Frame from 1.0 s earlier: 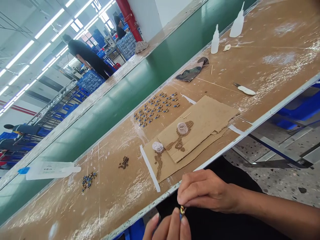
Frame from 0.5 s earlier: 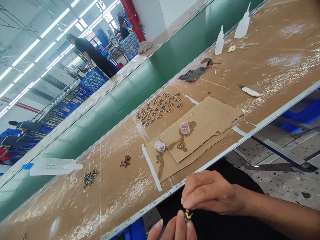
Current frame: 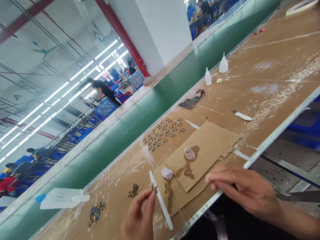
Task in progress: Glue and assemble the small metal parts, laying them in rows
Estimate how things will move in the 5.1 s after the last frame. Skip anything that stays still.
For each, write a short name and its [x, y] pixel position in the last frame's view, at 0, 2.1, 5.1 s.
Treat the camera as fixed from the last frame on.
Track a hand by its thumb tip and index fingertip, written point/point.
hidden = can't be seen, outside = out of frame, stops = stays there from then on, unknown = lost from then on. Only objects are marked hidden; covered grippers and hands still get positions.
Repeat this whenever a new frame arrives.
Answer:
left hand: [151, 188]/[149, 185] [144, 212]/[148, 215] [88, 227]/[85, 228]
right hand: [218, 183]/[208, 179] [215, 156]/[212, 149] unknown

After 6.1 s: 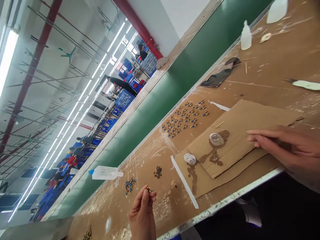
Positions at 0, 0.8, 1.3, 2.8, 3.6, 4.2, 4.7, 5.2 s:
small blue and gold metal part: [149, 190] [199, 142] [215, 131] [173, 171] [174, 183] stops
left hand: [147, 194]/[145, 189] [200, 146]/[194, 143] [213, 132]/[212, 133] [174, 174]/[169, 174] [175, 186]/[172, 188] [175, 185]/[172, 187] [176, 185]/[172, 187] [176, 185]/[175, 184]
right hand: [254, 137]/[249, 133] [271, 130]/[259, 124] [277, 127]/[263, 123] [271, 131]/[263, 124] [259, 136]/[249, 133] [260, 135]/[251, 132] [261, 136]/[253, 133] [263, 135]/[253, 131]

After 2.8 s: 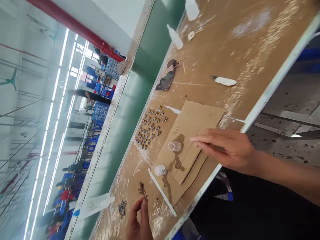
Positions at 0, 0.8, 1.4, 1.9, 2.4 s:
small blue and gold metal part: [146, 197] [156, 201] stops
left hand: [145, 202]/[143, 200] [155, 206]/[155, 205] [155, 205]/[156, 204] [155, 204]/[156, 204] [156, 204]/[157, 201]

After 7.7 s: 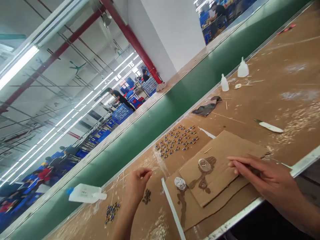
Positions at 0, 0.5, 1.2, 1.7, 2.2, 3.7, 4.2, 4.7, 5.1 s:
small blue and gold metal part: hidden hidden hidden hidden hidden [105, 225] [134, 201] [195, 164] [203, 158]
left hand: [151, 171]/[153, 175] [139, 205]/[143, 204] [153, 212]/[157, 217] [160, 226]/[163, 220] [163, 230]/[165, 220] [105, 223]/[102, 226] [135, 205]/[132, 201] [193, 165]/[194, 167] [201, 158]/[201, 160]

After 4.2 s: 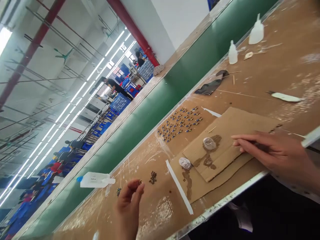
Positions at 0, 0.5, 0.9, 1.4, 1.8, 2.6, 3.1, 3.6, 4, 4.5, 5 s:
small blue and gold metal part: [141, 182] [200, 142] [208, 136] [213, 133] [214, 133] [170, 188] stops
left hand: [142, 185]/[138, 182] [199, 143]/[199, 145] [207, 135]/[206, 139] [213, 134]/[211, 138] [214, 134]/[212, 138] [169, 192]/[163, 194] [171, 189]/[167, 193] [171, 190]/[167, 194] [172, 189]/[168, 194] [176, 189]/[172, 194] [173, 187]/[171, 191]
right hand: [240, 142]/[233, 139] [249, 136]/[238, 132] [257, 132]/[246, 129] [258, 131]/[248, 129] [258, 132]/[247, 130] [253, 137]/[244, 134] [250, 138]/[241, 135] stops

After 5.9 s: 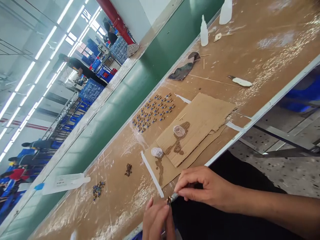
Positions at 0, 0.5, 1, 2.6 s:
small blue and gold metal part: [169, 200] [184, 213] [182, 213] [136, 164]
right hand: [179, 193]/[176, 196] [186, 208]/[182, 209] [185, 207]/[182, 208] [200, 149]/[192, 147]

